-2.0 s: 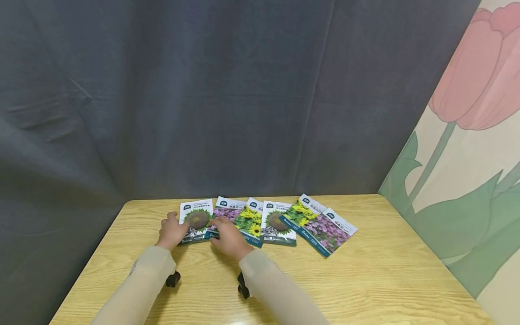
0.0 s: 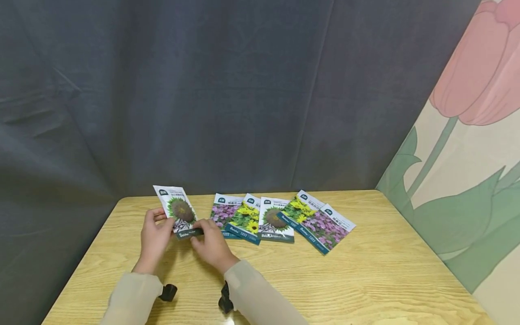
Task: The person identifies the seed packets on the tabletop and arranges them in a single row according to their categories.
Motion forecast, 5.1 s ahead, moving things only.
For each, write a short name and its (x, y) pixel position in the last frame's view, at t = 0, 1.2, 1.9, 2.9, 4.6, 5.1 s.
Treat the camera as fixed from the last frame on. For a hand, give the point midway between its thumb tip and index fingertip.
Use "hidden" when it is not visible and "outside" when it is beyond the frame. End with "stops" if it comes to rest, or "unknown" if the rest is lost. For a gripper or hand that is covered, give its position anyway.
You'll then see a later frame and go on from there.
white sunflower seed packet: (179, 212) (192, 231) (181, 256) (170, 277) (164, 282) (164, 283)
left hand: (173, 215) (179, 230) (170, 242) (159, 263) unknown
right hand: (198, 232) (213, 233) (206, 251) (197, 267) (194, 273) (195, 272)

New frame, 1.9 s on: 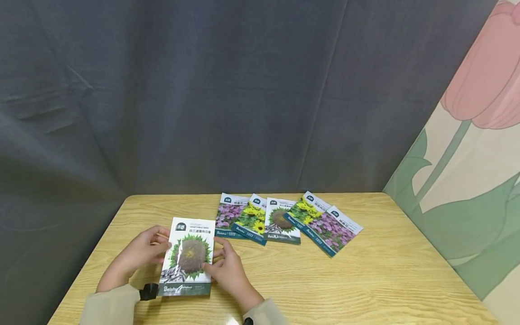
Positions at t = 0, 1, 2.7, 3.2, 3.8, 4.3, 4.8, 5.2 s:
white sunflower seed packet: (188, 255) (177, 275) (171, 281) stops
left hand: (177, 241) (166, 261) unknown
right hand: (213, 251) (204, 267) (200, 272) (202, 272) (205, 264) (225, 248) (266, 230) (292, 225)

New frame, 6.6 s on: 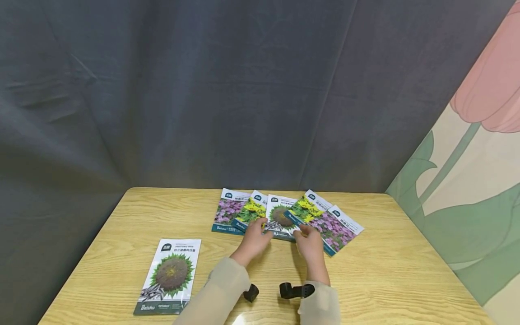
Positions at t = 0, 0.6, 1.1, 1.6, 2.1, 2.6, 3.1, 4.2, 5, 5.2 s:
white sunflower seed packet: (282, 218) (282, 218) (280, 216) (275, 218) (272, 219) (264, 221) (259, 228) (236, 254) (222, 266) (219, 269)
left hand: (275, 225) (274, 223) (272, 223) (267, 225) (262, 228) (252, 232) (245, 240) (223, 236) (212, 240) (210, 242)
right hand: (304, 228) (306, 233) (302, 234) (299, 234) (294, 234) (288, 232) (283, 233) (261, 259) (249, 267) (247, 269)

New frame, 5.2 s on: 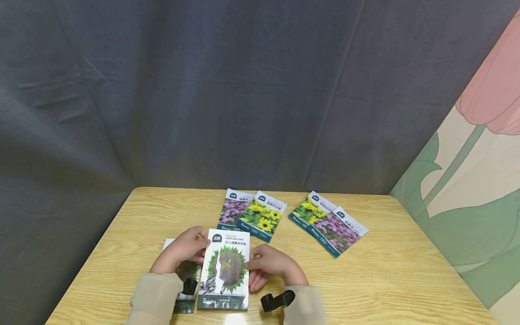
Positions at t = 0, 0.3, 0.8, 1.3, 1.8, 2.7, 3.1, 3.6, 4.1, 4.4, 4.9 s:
left hand: (215, 242) (213, 245) (211, 248) (211, 248) (208, 250) (210, 251) (211, 249) (219, 235) (225, 227) stops
right hand: (252, 268) (250, 270) (248, 272) (246, 272) (245, 271) (246, 271) (246, 270) (249, 259) (252, 249) (253, 245) (255, 242)

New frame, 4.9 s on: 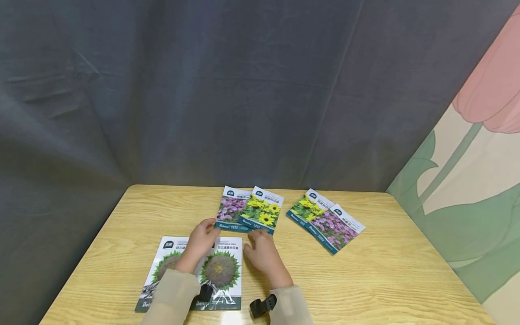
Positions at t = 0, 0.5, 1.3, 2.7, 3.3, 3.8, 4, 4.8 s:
purple flower seed packet: (233, 209) (233, 210) (229, 212) (252, 223) (256, 239) (261, 246) (262, 252) (263, 263)
left hand: (222, 223) (221, 223) (218, 220) (238, 235) (241, 246) (246, 256) (247, 261) (251, 267)
right hand: (253, 240) (254, 234) (254, 234) (276, 221) (283, 224) (288, 223) (288, 226) (286, 238)

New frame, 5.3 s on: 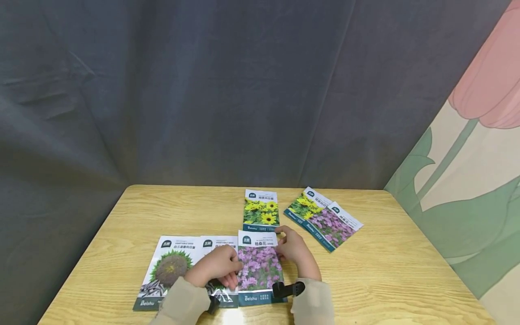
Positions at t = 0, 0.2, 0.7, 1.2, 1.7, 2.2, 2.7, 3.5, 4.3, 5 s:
left hand: (247, 270) (247, 271) (245, 273) (245, 272) (247, 271) (251, 264) (266, 247) (287, 225) (308, 220) (315, 221)
right hand: (281, 239) (281, 240) (281, 240) (282, 242) (281, 239) (286, 232) (300, 223) (338, 211) (363, 215) (360, 217)

